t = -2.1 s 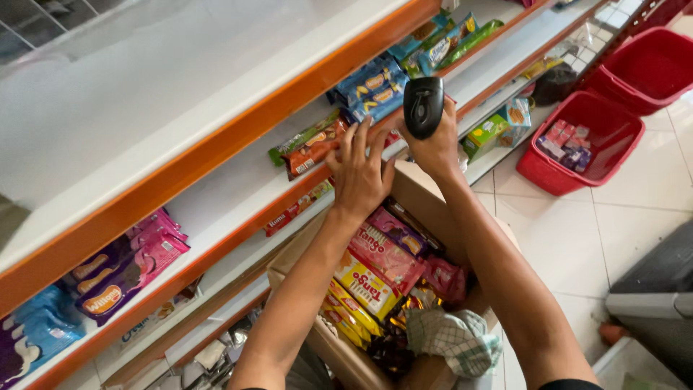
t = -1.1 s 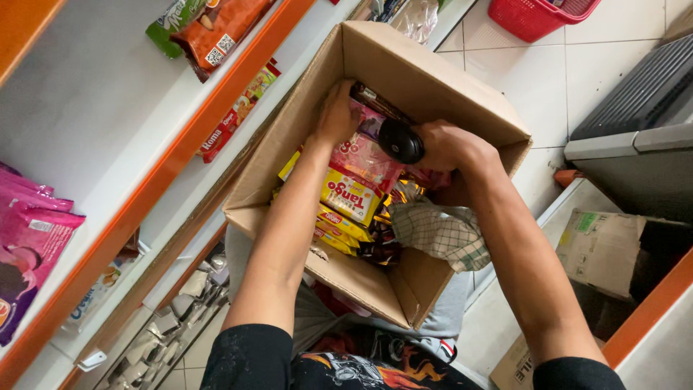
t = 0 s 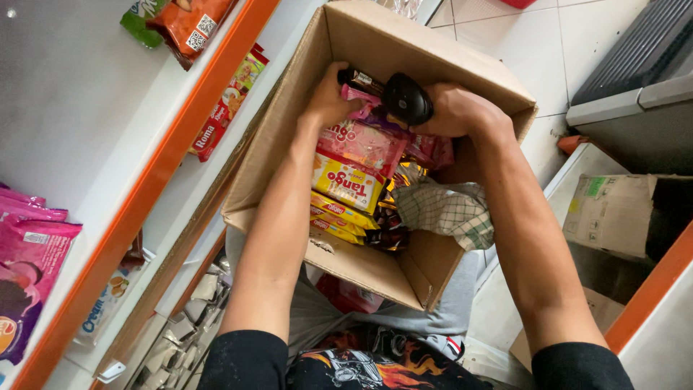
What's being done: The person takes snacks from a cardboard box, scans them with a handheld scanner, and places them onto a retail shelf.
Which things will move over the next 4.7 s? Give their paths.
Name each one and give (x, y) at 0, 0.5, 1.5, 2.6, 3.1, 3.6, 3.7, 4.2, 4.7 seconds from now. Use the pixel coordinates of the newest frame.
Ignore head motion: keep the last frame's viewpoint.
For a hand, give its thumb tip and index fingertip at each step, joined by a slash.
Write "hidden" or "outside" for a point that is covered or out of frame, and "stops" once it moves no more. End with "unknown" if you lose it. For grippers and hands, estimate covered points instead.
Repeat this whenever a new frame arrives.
black handheld barcode scanner: (407, 100) (401, 95) (414, 92) (416, 187) (364, 252) (351, 254) (355, 247) (366, 204) (317, 208)
purple and pink cookie pack: (368, 108) (369, 122) (364, 169) (321, 305) (287, 262) (283, 270) (280, 268) (275, 284) (237, 300)
left hand: (363, 103)/(345, 62) (359, 111)/(358, 88) (359, 187)/(364, 172) (341, 276)/(336, 221) (300, 252)/(288, 211) (298, 264)/(286, 221) (295, 263)/(282, 219) (274, 284)/(260, 266) (248, 318)/(223, 275)
right hand: (416, 136)/(416, 110) (405, 132)/(413, 107) (402, 126)/(398, 109) (367, 211)/(381, 191) (355, 285)/(360, 259) (346, 289)/(352, 262) (345, 283)/(354, 261) (330, 234)/(342, 196) (282, 239)/(292, 212)

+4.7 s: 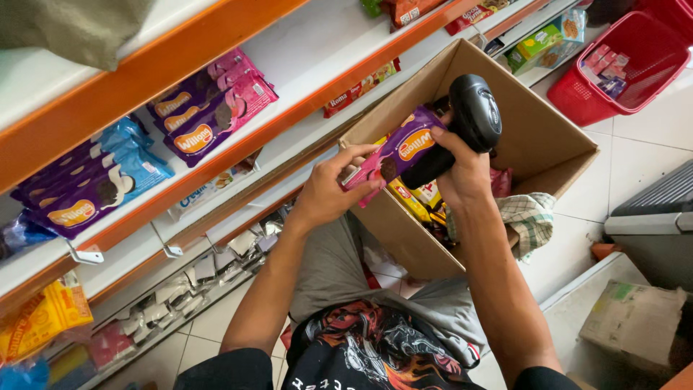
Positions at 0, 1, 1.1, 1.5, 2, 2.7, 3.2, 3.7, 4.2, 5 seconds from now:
black handheld barcode scanner: (472, 116) (349, 149) (335, 143) (302, 122) (262, 137) (441, 110) (454, 180) (463, 179) (550, 120) (486, 160)
purple and pink cookie pack: (396, 154) (266, 161) (254, 163) (227, 152) (225, 134) stops
pink Tango wafer pack: (422, 149) (422, 149) (422, 149) (422, 149) (422, 149) (422, 149) (441, 160) (443, 167) (479, 140) (423, 175)
left hand: (379, 186)/(377, 147) (255, 171)/(226, 159) (238, 178)/(232, 161) (210, 182)/(187, 182) (207, 182)/(178, 167) (380, 147)/(376, 142) (422, 157)/(416, 149) (422, 165)/(434, 151) (441, 144)/(441, 128) (419, 183)/(429, 179)
right hand: (433, 134)/(447, 120) (320, 171)/(327, 160) (304, 163)/(312, 149) (274, 139)/(282, 141) (253, 152)/(254, 127) (417, 137)/(432, 134) (461, 201)/(466, 191) (470, 200)/(475, 187) (519, 127)/(524, 129) (448, 176)/(453, 161)

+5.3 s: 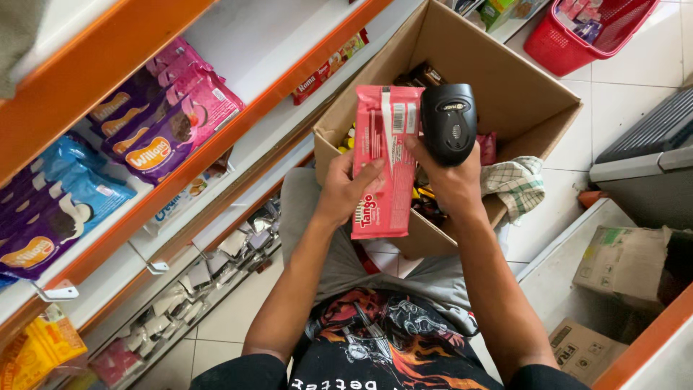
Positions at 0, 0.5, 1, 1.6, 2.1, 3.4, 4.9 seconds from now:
black handheld barcode scanner: (448, 124) (410, 138) (389, 169) (447, 124) (557, 95) outside (549, 8)
pink Tango wafer pack: (384, 160) (344, 174) (325, 180) (356, 161) (402, 64) outside hidden
left hand: (380, 163)/(383, 160) (349, 173)/(333, 141) (338, 182)/(314, 138) (350, 188)/(336, 150) (431, 117)/(463, 91) outside (497, 11)/(495, 9)
right hand: (408, 144)/(416, 136) (382, 166)/(391, 156) (392, 201)/(389, 165) (421, 153)/(418, 118) (489, 124)/(502, 80) outside (509, 13)/(516, 11)

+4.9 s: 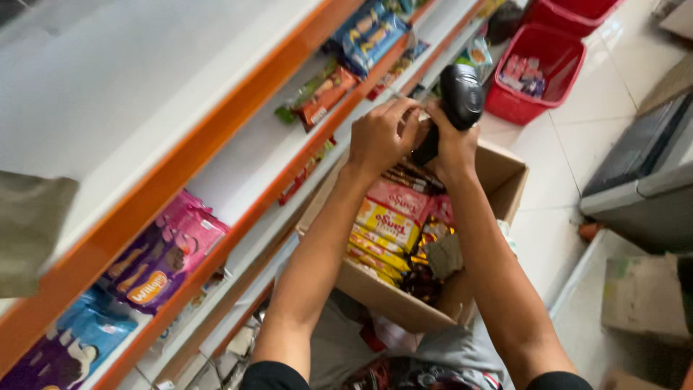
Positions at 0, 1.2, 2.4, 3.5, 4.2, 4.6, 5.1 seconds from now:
black handheld barcode scanner: (459, 99) (403, 184) (396, 185) (431, 144) (427, 144) (411, 158) (395, 209)
pink Tango wafer pack: (398, 199) (398, 199) (379, 190) (382, 170) (371, 189) (351, 200) (347, 195)
left hand: (416, 113)/(415, 110) (371, 220)/(372, 210) (379, 209)/(372, 189) (385, 174)/(391, 167) (388, 178)/(383, 162) (373, 188)/(368, 173) (369, 196)/(356, 181)
right hand: (429, 107)/(435, 104) (402, 199)/(408, 191) (399, 209)/(405, 185) (403, 159)/(412, 153) (397, 161)/(408, 159) (389, 176)/(402, 160) (401, 227)/(405, 208)

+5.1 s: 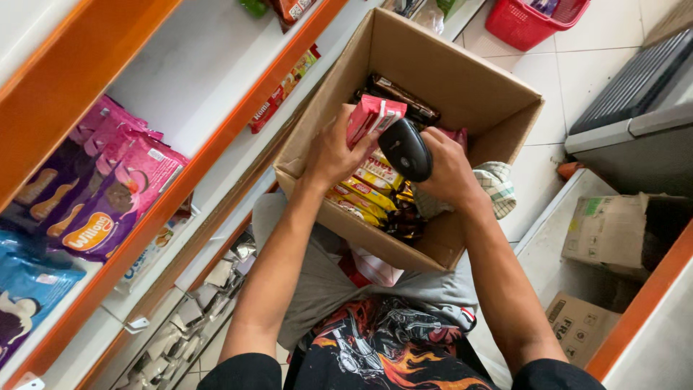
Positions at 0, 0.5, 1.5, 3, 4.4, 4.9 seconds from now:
black handheld barcode scanner: (406, 149) (407, 152) (496, 125) outside (438, 21) (402, 82)
pink Tango wafer pack: (371, 122) (371, 125) (421, 101) outside hidden hidden
yellow Tango wafer pack: (378, 169) (378, 169) (378, 169) (378, 169) (378, 169) (387, 152)
left hand: (379, 132)/(364, 112) (376, 134)/(361, 115) (416, 155)/(426, 147) outside (393, 58)/(390, 59) (370, 155)/(384, 119)
right hand: (410, 171)/(418, 149) (410, 175)/(418, 154) (453, 153)/(466, 111) outside (411, 42)/(418, 42) (401, 108)/(414, 94)

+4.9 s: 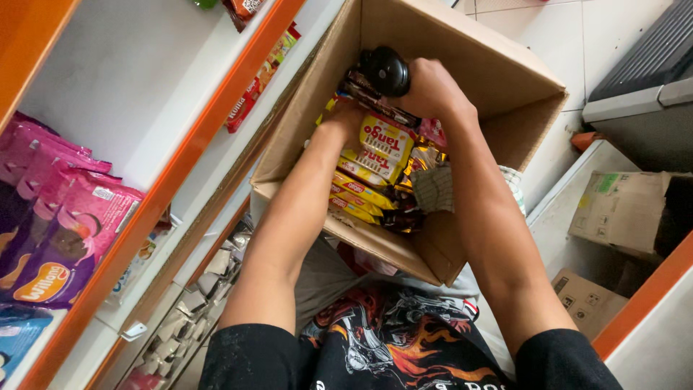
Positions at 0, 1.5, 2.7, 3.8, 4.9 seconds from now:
black handheld barcode scanner: (386, 71) (495, 112) (453, 127) (450, 158) (533, 82)
yellow Tango wafer pack: (377, 144) (422, 132) (331, 133) (319, 131) (350, 98)
left hand: (359, 150)/(372, 107) (388, 128)/(411, 123) (366, 144)/(349, 118) (359, 138)/(340, 114) (351, 164)/(311, 83)
right hand: (387, 103)/(401, 84) (441, 128)/(450, 124) (405, 143)/(417, 143) (412, 176)/(416, 171) (482, 124)/(488, 72)

